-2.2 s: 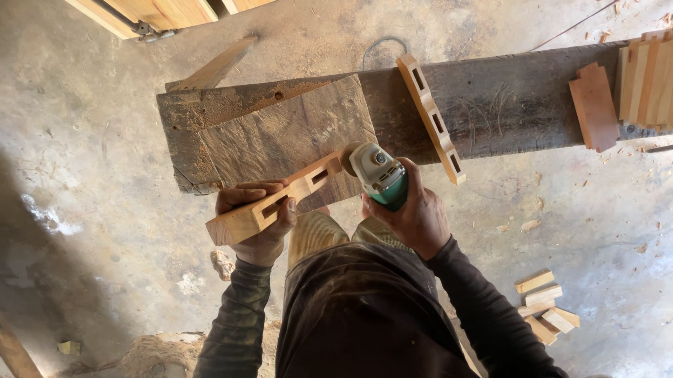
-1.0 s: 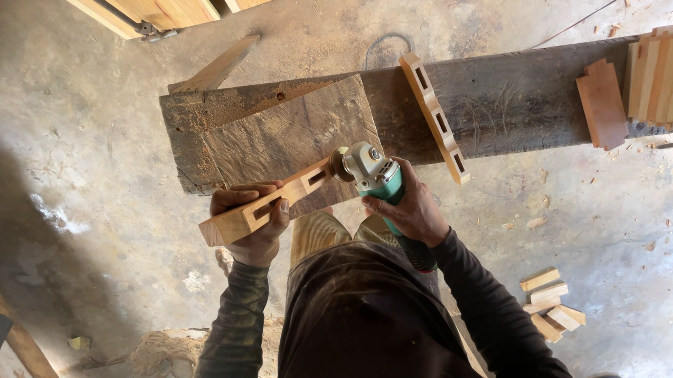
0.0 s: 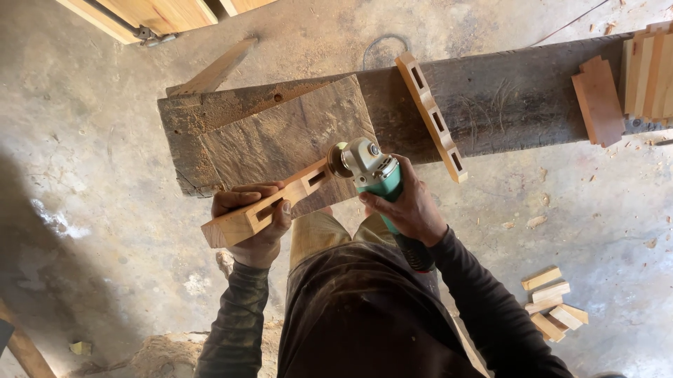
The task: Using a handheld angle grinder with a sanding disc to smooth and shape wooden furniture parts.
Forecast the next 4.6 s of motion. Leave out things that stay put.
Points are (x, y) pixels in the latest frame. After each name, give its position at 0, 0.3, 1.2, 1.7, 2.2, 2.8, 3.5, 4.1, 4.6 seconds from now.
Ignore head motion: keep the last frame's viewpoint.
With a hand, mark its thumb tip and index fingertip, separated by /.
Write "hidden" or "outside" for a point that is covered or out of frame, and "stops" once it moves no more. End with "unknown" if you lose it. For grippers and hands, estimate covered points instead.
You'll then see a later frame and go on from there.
green angle grinder with sanding disc: (382, 191) (381, 192) (382, 195) (378, 184) (379, 182) (404, 176) (414, 190) (474, 202) (436, 196)
reddish wooden rail with three mortises: (282, 198) (282, 198) (280, 197) (282, 198) (285, 198) (261, 182) (285, 182) (291, 128) (288, 186)
left hand: (286, 202)/(253, 194) (287, 203)/(255, 195) (284, 201)/(251, 193) (287, 202)/(255, 194) (289, 204)/(257, 196) (219, 198)/(201, 190) (242, 201)/(207, 211) (313, 148)/(283, 116) (287, 196)/(238, 179)
right hand: (364, 198)/(383, 159) (362, 198)/(382, 160) (364, 203)/(385, 163) (362, 206)/(389, 162) (362, 202)/(390, 158) (385, 194)/(415, 158) (393, 199)/(421, 168) (453, 201)/(483, 180) (417, 212)/(447, 170)

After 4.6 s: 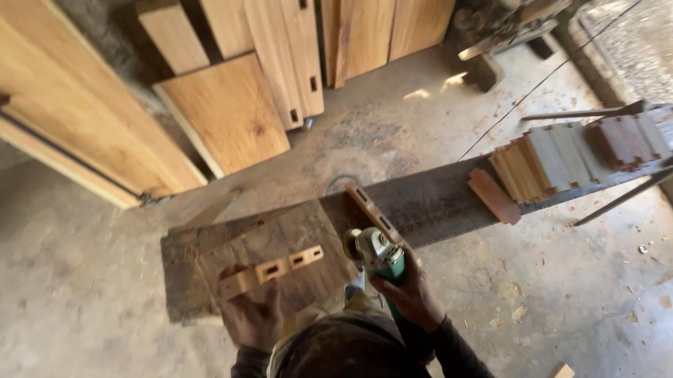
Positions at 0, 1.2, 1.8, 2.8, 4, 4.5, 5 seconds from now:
green angle grinder with sanding disc: (386, 265) (365, 267) (354, 264) (340, 268) (339, 266) (345, 268) (345, 269)
reddish wooden rail with three mortises: (272, 271) (291, 293) (285, 295) (285, 288) stops
left hand: (272, 279)/(234, 270) (290, 303)/(276, 282) (285, 308)/(272, 289) (287, 307)/(277, 284) stops
right hand: (374, 278)/(389, 245) (361, 284)/(364, 249) (351, 291)/(355, 251) (339, 293)/(342, 250) (334, 294)/(343, 247) (339, 296)/(348, 249) (340, 298)/(352, 248)

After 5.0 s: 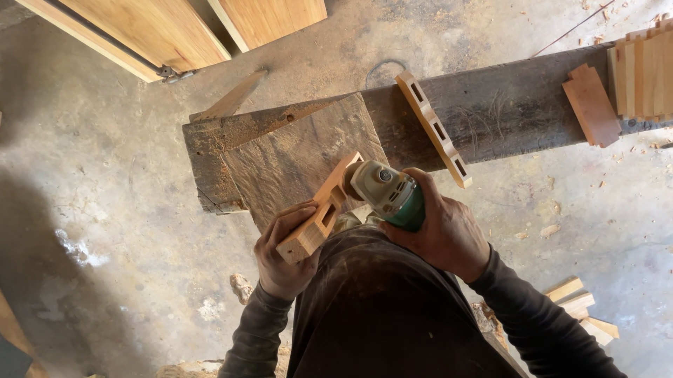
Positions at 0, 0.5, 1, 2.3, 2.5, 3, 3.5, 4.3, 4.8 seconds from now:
right hand: (383, 230)/(404, 172) (382, 228)/(403, 171) (391, 218)/(406, 175) (381, 232)/(396, 178) (381, 233)/(397, 177) (385, 232)/(409, 176) (384, 232)/(408, 177) (380, 235)/(398, 180) (378, 235)/(400, 178)

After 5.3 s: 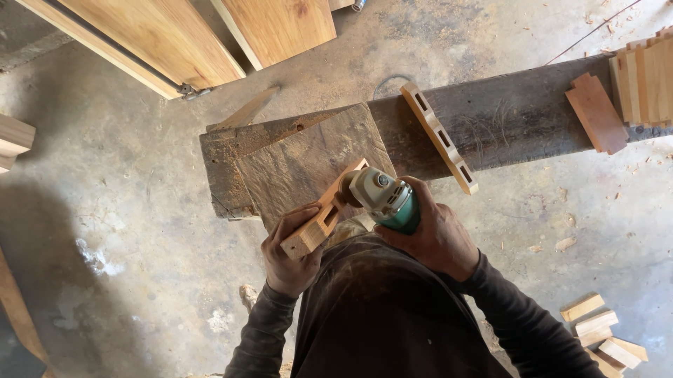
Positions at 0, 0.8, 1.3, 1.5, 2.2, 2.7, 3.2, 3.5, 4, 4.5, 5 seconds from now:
green angle grinder with sanding disc: (387, 201) (389, 198) (385, 199) (388, 199) (392, 198) (462, 198) (482, 237) (477, 229) (448, 194) (445, 191) (444, 189)
reddish wooden rail with three mortises: (325, 212) (323, 212) (323, 212) (322, 210) (323, 208) (293, 181) (336, 191) (334, 185) stops
left hand: (323, 231)/(314, 208) (324, 232)/(313, 209) (323, 231)/(313, 208) (326, 229)/(310, 209) (328, 226)/(309, 206) (294, 177)/(268, 155) (373, 200)/(378, 168) (371, 190)/(370, 172) stops
right hand: (379, 233)/(400, 178) (380, 231)/(397, 179) (376, 233)/(396, 177) (379, 232)/(402, 177) (384, 228)/(407, 175) (440, 215)/(472, 179) (466, 228)/(487, 215) (458, 227)/(485, 211) (434, 206)/(458, 180) (431, 204)/(455, 176) (430, 204)/(455, 175)

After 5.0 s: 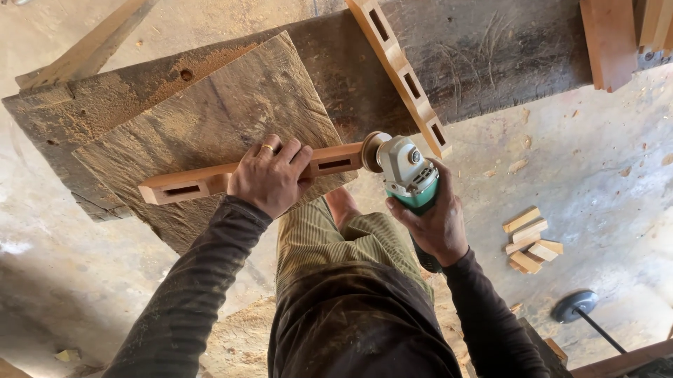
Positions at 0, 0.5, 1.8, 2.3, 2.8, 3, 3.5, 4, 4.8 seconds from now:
green angle grinder with sanding disc: (409, 182) (416, 190) (409, 194) (409, 190) (411, 187) (414, 185) (437, 214) (369, 187) (381, 151)
reddish wooden rail with three mortises: (254, 173) (255, 174) (254, 172) (255, 172) (256, 172) (257, 172) (278, 164) (290, 163) (291, 173)
left hand: (311, 178)/(303, 152) (310, 180)/(304, 150) (309, 181)/(304, 150) (310, 179)/(306, 149) (309, 181)/(304, 150) (309, 181)/(305, 149) (254, 205)/(234, 188) (257, 211)/(248, 188) (253, 214)/(249, 192)
right hand: (390, 204)/(425, 159) (392, 207)/(432, 169) (388, 212)/(424, 173) (386, 211)/(426, 174) (388, 203)/(427, 165) (390, 200)/(432, 165) (411, 225)/(452, 187) (359, 214)/(392, 161) (360, 180)/(398, 126)

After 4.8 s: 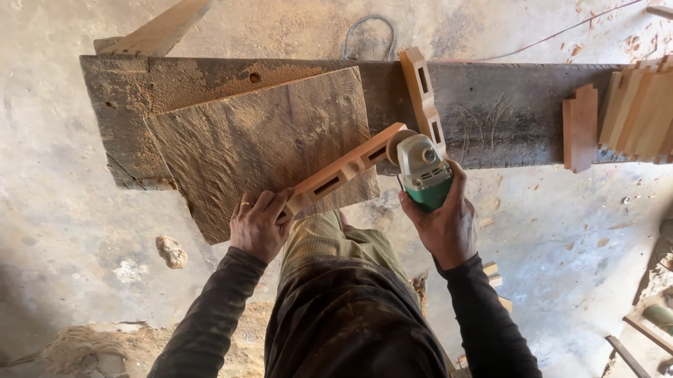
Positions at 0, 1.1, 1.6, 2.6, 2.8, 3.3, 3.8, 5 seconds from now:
green angle grinder with sanding disc: (424, 176) (403, 193) (397, 198) (412, 184) (444, 178) (369, 216) (342, 226) (504, 376)
left hand: (287, 210)/(289, 189) (287, 209)/(289, 189) (286, 209)/(290, 190) (288, 213)/(286, 193) (289, 220)/(282, 195) (277, 229)/(274, 212) (269, 230)/(270, 216) (201, 211)/(213, 182)
right hand: (401, 197)/(443, 160) (389, 214)/(425, 175) (385, 219)/(421, 180) (393, 206)/(429, 166) (416, 198)/(460, 165) (356, 241)/(387, 199) (333, 251)/(357, 207) outside/(518, 354)

